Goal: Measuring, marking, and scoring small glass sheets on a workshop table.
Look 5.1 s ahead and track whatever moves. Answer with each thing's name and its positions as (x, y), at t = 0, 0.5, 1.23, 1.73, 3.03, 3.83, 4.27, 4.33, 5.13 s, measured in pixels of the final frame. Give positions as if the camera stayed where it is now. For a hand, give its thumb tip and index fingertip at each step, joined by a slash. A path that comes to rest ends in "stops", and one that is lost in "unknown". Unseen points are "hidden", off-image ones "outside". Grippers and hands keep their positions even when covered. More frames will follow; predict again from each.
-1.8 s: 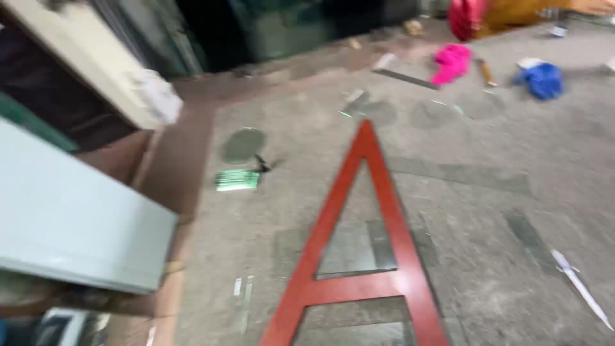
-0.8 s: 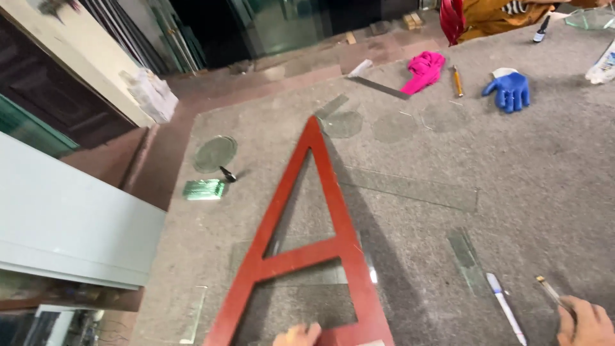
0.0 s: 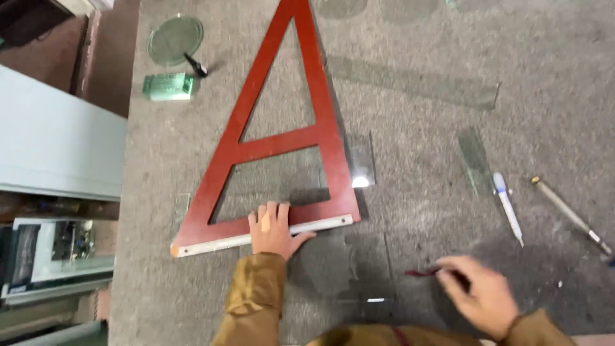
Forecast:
white marker pen: (507, 208) (507, 208) (507, 208) (507, 208) (507, 208) (519, 266) (385, 327) (374, 334) (418, 299)
black and orange tape measure: (459, 281) (459, 281) (459, 281) (459, 281) (459, 281) (385, 300) (343, 326) (337, 333) (283, 253)
rectangular clear glass sheet: (319, 269) (311, 271) (302, 274) (299, 277) (308, 276) stops
left hand: (314, 234)/(285, 207) (287, 301)/(299, 305) (331, 290)/(360, 313) (349, 278)/(369, 310) unknown
right hand: (442, 277)/(435, 267) (395, 290)/(394, 282) (378, 290)/(384, 307) (371, 295)/(382, 317) (471, 185)/(493, 207) (479, 262)/(469, 256) (359, 317)/(361, 305) (351, 324)/(354, 315) (416, 264)/(407, 255)

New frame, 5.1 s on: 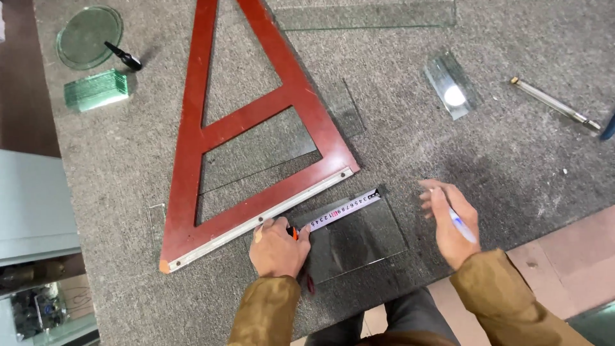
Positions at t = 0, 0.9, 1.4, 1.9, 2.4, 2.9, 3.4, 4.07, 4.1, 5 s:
white marker pen: (455, 219) (413, 227) (407, 227) (407, 227) (466, 256) (454, 290) (438, 281) (434, 281) (433, 281) (508, 197)
black and orange tape measure: (289, 233) (294, 235) (294, 236) (294, 236) (297, 240) (308, 279) (308, 280) (307, 279) (308, 279) (382, 258)
left hand: (307, 232)/(290, 230) (311, 229)/(290, 225) (312, 229)/(290, 225) (312, 228)/(290, 226) (315, 230)/(295, 233) (326, 271)/(304, 271) (326, 271)/(304, 269) (326, 270)/(304, 268) (326, 270)/(303, 268) (398, 253)/(378, 255)
right hand: (436, 191)/(422, 186) (380, 214)/(380, 212) (380, 213)/(379, 213) (380, 213)/(378, 212) (425, 234)/(426, 229) (411, 273)/(411, 268) (400, 260)/(400, 257) (397, 259)/(398, 257) (397, 259)/(398, 257) (485, 213)/(511, 235)

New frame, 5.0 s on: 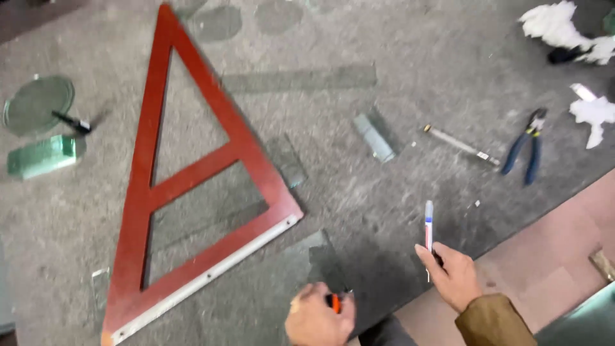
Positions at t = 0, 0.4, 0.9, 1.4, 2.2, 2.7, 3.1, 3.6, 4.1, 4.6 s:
red triangular set square: (195, 175) (195, 175) (195, 172) (203, 219) (226, 241) stops
brass-capped glass cutter: (461, 145) (461, 145) (460, 139) (396, 239) (359, 303) (354, 303) stops
white marker pen: (429, 236) (426, 174) stops
black and orange tape measure: (333, 303) (406, 230) (401, 228) stops
left hand: (346, 297)/(328, 301) (433, 224)/(393, 213) (242, 263)/(205, 249) (247, 335)/(211, 306) outside/(243, 326) (278, 345)/(244, 323) outside/(244, 320) outside/(259, 280) (280, 324)/(252, 270) outside/(245, 325)
right hand: (418, 250)/(442, 269) (444, 185)/(453, 180) (464, 152)/(467, 147) (396, 249)/(401, 220) (340, 310)/(342, 315) (339, 308)/(340, 318) (340, 309)/(341, 316) stops

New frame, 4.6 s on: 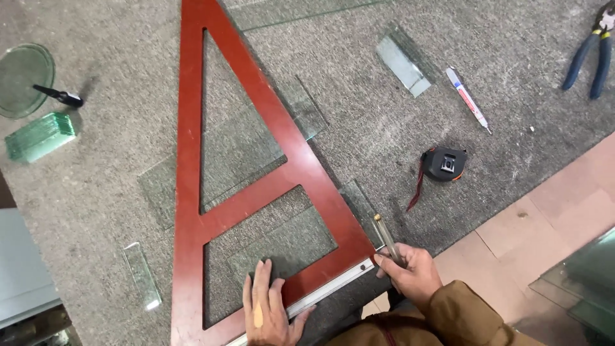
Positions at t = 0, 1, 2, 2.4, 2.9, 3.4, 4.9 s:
brass-capped glass cutter: (390, 246) (391, 243) (468, 228) (461, 215) (409, 230) (383, 214) hidden
left hand: (316, 303)/(283, 281) (315, 302)/(284, 279) (365, 277)/(337, 230) (364, 278)/(338, 228) (365, 279)/(336, 229) (369, 284)/(335, 229) unknown
right hand: (376, 258)/(378, 259) (377, 258)/(381, 263) (433, 226)/(422, 231) (425, 212)/(428, 218) (380, 222)/(386, 226) (354, 206)/(363, 211) unknown

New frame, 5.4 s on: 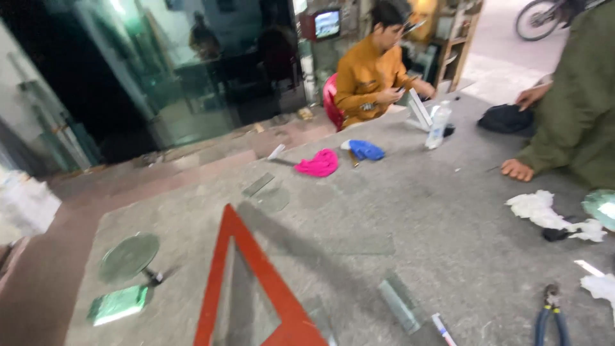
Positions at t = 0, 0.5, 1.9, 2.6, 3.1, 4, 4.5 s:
white marker pen: (445, 333) (445, 333) (445, 333) (445, 333) (445, 333) (445, 333) (476, 327)
narrow clear glass strip: hidden hidden hidden hidden outside (418, 293) (411, 295)

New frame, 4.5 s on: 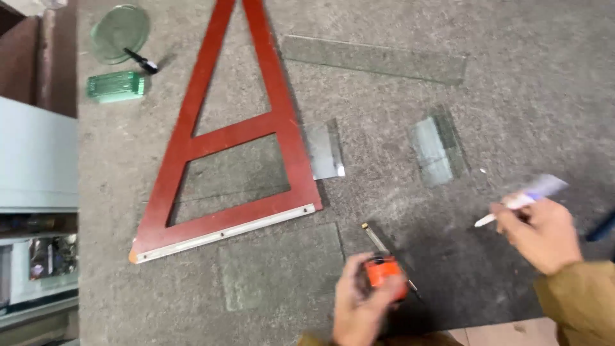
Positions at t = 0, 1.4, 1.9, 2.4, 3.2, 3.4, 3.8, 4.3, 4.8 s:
white marker pen: (519, 202) (313, 345) (371, 287) (388, 326) (361, 328) (361, 327) (360, 327) (361, 330) (381, 337)
black and orange tape measure: (384, 278) outside (249, 304) (250, 294) (249, 300) (248, 301) (248, 301) (249, 301) (246, 262)
left hand: (395, 279)/(382, 260) outside/(282, 334) (269, 300)/(257, 296) (265, 291)/(253, 287) (264, 295)/(252, 292) (264, 296)/(252, 291) (264, 296)/(252, 292) (264, 296)/(253, 292) (260, 260)/(248, 257)
right hand: (496, 206)/(501, 225) outside/(293, 343) (346, 293)/(353, 284) (365, 312)/(368, 300) (337, 301)/(338, 299) (337, 301)/(339, 298) (338, 300)/(338, 297) (338, 301)/(339, 299) (357, 301)/(357, 299)

